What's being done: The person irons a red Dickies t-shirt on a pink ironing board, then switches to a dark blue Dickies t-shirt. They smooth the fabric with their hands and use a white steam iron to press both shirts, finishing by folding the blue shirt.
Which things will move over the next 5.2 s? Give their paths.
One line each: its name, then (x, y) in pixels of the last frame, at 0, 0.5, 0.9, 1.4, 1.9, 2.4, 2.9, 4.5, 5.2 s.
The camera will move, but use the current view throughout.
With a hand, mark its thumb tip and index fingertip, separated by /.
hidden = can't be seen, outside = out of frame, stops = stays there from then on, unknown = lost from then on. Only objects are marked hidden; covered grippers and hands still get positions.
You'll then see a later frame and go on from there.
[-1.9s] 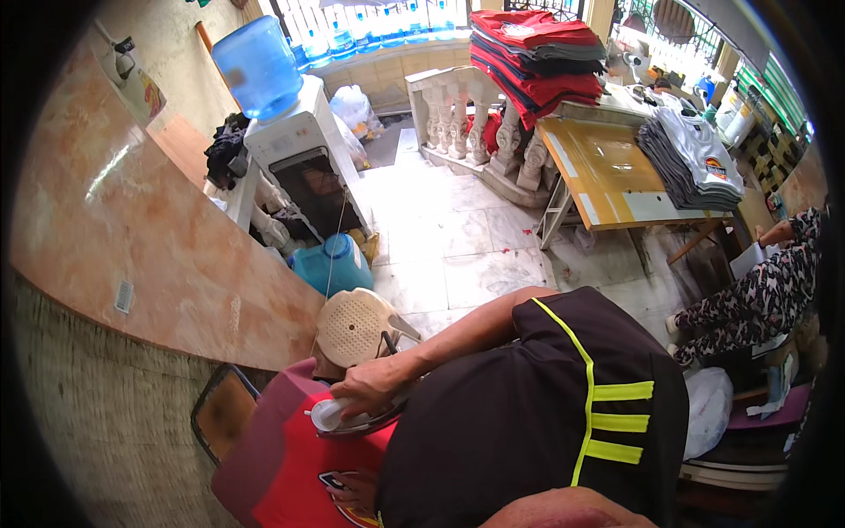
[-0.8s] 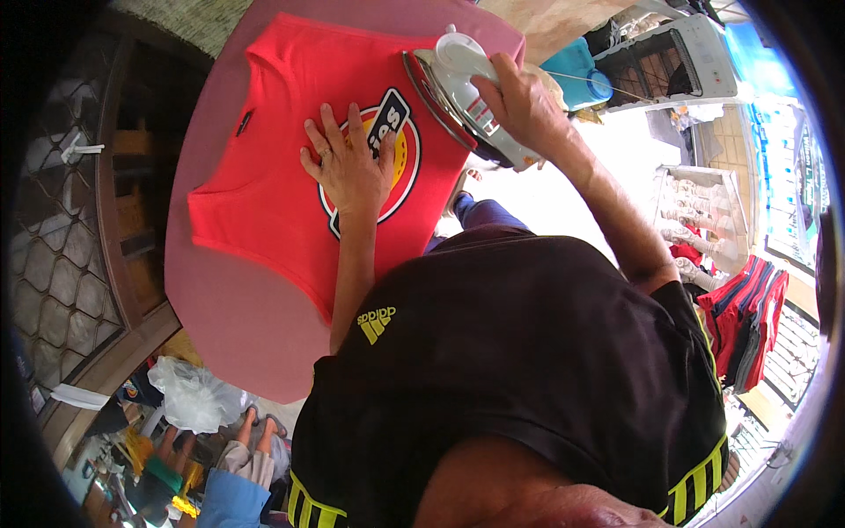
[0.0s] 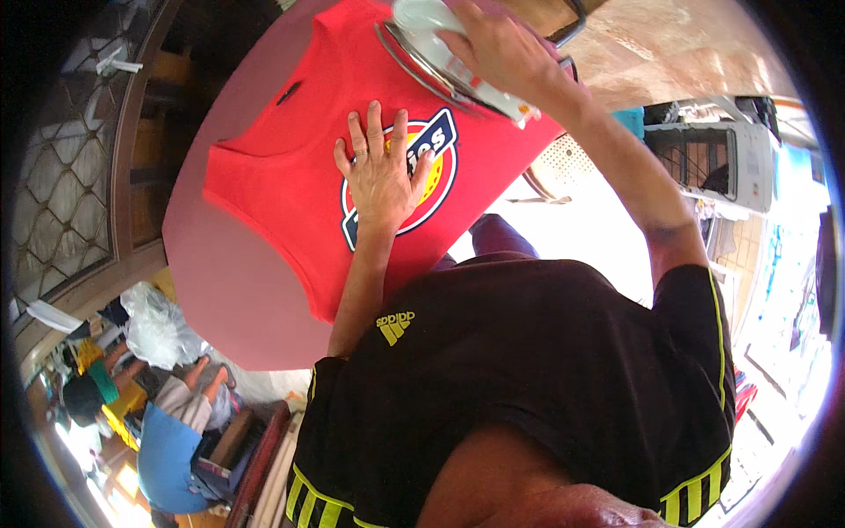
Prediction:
white steam iron: (456, 63) (424, 38) (430, 26) (432, 20) (406, 36) (323, 124) (322, 125) (247, 154) outside
red Dickies sleeveless shirt: (370, 165) (374, 173) (381, 154) (378, 154) (384, 164) (392, 162) (391, 166) (370, 173) (374, 150)
left hand: (428, 152)/(402, 113) (414, 141)/(394, 112) (331, 26)/(310, 23) (308, 26)/(306, 29) (240, 145)/(220, 140) (229, 149)/(220, 155) (226, 160)/(213, 173) (210, 191)/(209, 191) (226, 148)/(218, 163)
right hand: (443, 36)/(463, 17) (385, 3)/outside outside (405, 1)/outside (404, 20)/(384, 1) (315, 122)/(305, 95) (314, 127)/(304, 100) (202, 152)/(214, 126) outside

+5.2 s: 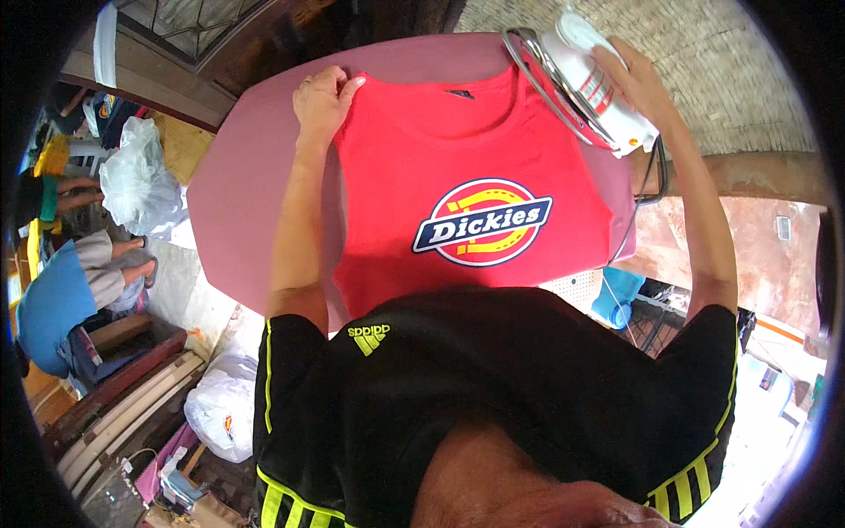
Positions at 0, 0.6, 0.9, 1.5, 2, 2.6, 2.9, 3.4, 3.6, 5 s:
white steam iron: (584, 86) (515, 99) (497, 90) (504, 104) (403, 102) (416, 96) (371, 97) (379, 183) (362, 233) (550, 133)
red Dickies sleeveless shirt: (469, 185) (469, 195) (465, 195) (462, 193) (458, 191) (452, 193) (452, 200) (453, 204) (455, 217) (478, 194)
left hand: (364, 80)/(342, 85) (388, 108)/(360, 85) (385, 107)/(360, 81) (368, 111)/(356, 85) (338, 156)/(312, 140) (349, 175)/(320, 161) (350, 224)/(323, 223) (333, 260)/(330, 269) (322, 281)/(318, 280) (443, 166)/(433, 146)
right hand: (592, 53)/(590, 50) (512, 87)/(510, 66) (484, 79)/(486, 63) (499, 92)/(500, 79) (362, 70)/(375, 56) (388, 68)/(399, 57) (344, 74)/(354, 60) (381, 169)/(361, 158) (363, 225)/(346, 211) (555, 127)/(552, 105)

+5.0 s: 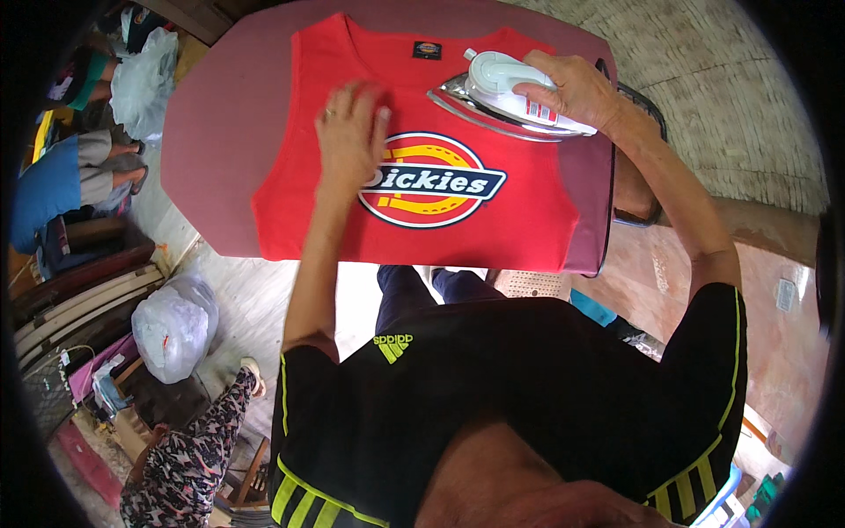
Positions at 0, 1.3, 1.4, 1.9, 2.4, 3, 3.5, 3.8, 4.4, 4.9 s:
white steam iron: (512, 99) (382, 84) (403, 80) (526, 89) (522, 96) (545, 84) (551, 115) (562, 210) (622, 244) (638, 160)
left hand: (390, 115)/(385, 94) (334, 36)/(326, 19) (337, 32)/(328, 18) (398, 84)/(372, 44) (390, 82)/(370, 42) (466, 126)/(470, 82) (466, 122)/(476, 84) (464, 117)/(473, 82) (468, 182)/(473, 141) (327, 208)/(303, 181)
right hand: (517, 91)/(523, 73) (357, 75)/(375, 55) (382, 68)/(400, 51) (525, 64)/(534, 55) (513, 72)/(529, 61) (552, 48)/(572, 53) (558, 73)/(579, 76) (575, 201)/(595, 190) (657, 226)/(654, 230) (653, 125)/(656, 126)

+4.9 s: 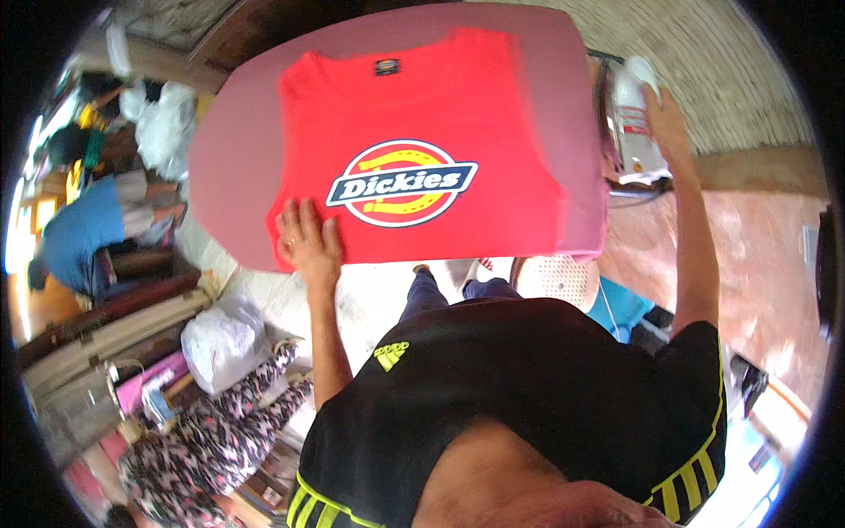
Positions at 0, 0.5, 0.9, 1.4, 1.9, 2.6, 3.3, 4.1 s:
white steam iron: (636, 125) (625, 147) (625, 156) stops
red Dickies sleeveless shirt: (407, 152) (408, 155) (401, 165) (505, 320) (564, 340) (549, 277) stops
left hand: (331, 222)/(307, 201) (283, 227)/(267, 230) (277, 238)/(279, 235) (312, 254)/(318, 238) (528, 249)/(541, 245) (480, 231)/(484, 229) (490, 251)/(464, 242) (507, 280)/(485, 265)
right hand: (638, 82)/(646, 84) (636, 118)/(664, 105) (551, 225)/(564, 224) (620, 427)/(621, 419) (635, 402)/(640, 395) (553, 359)/(556, 356) (539, 351)/(545, 356) (519, 319)/(512, 317)

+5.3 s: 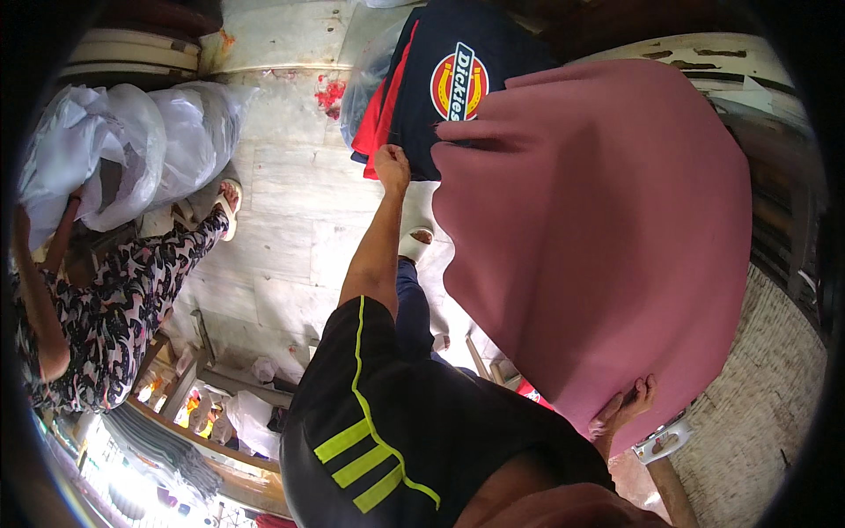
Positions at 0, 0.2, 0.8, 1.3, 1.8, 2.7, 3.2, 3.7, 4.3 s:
dark blue Dickies sleeveless shirt: (456, 82) (454, 83) (356, 302) outside (639, 509) (688, 333) (700, 380) outside outside
left hand: (400, 148)/(395, 146) (424, 139)/(422, 141) (420, 308)/(406, 331) (511, 510)/outside (591, 471)/(640, 459) (574, 357)/(592, 339) (613, 323)/(624, 298) outside outside
right hand: (619, 394)/(642, 378) (621, 393)/(643, 378) (563, 398)/(594, 384) outside (716, 521)/(732, 510) (656, 392)/(664, 389) (727, 430)/(738, 425) unknown

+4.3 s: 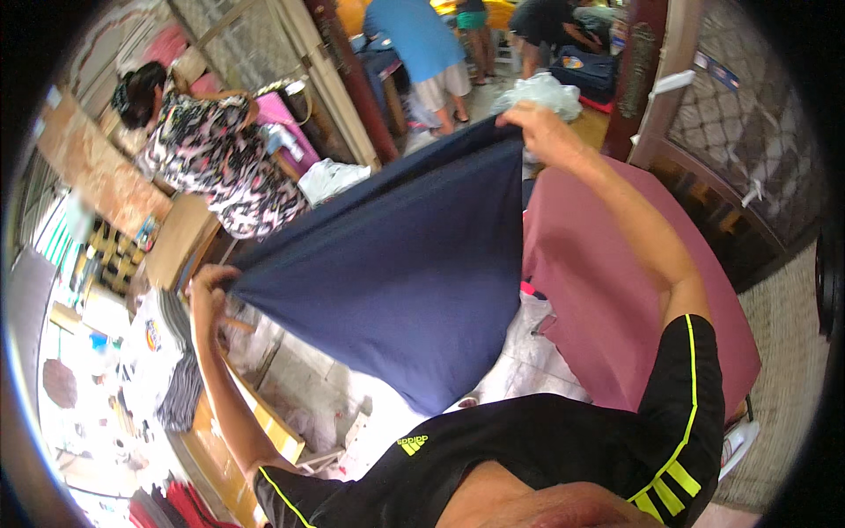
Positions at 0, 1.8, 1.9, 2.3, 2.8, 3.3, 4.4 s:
dark blue Dickies sleeveless shirt: (403, 264) (506, 78) (533, 81) (645, 284) (663, 305) (659, 343) (649, 306)
left hand: (217, 297)/(230, 276) (217, 118)/(217, 90) (237, 119)/(237, 85) (662, 406)/(670, 403) (645, 419)/(673, 404) (653, 494)/(684, 481) (585, 245)/(585, 233)
right hand: (531, 125)/(505, 118) (727, 73)/(724, 68) (744, 92)/(742, 88) (756, 274)/(753, 269) (753, 268)/(764, 259) (777, 331)/(789, 324) (706, 405)/(725, 390)

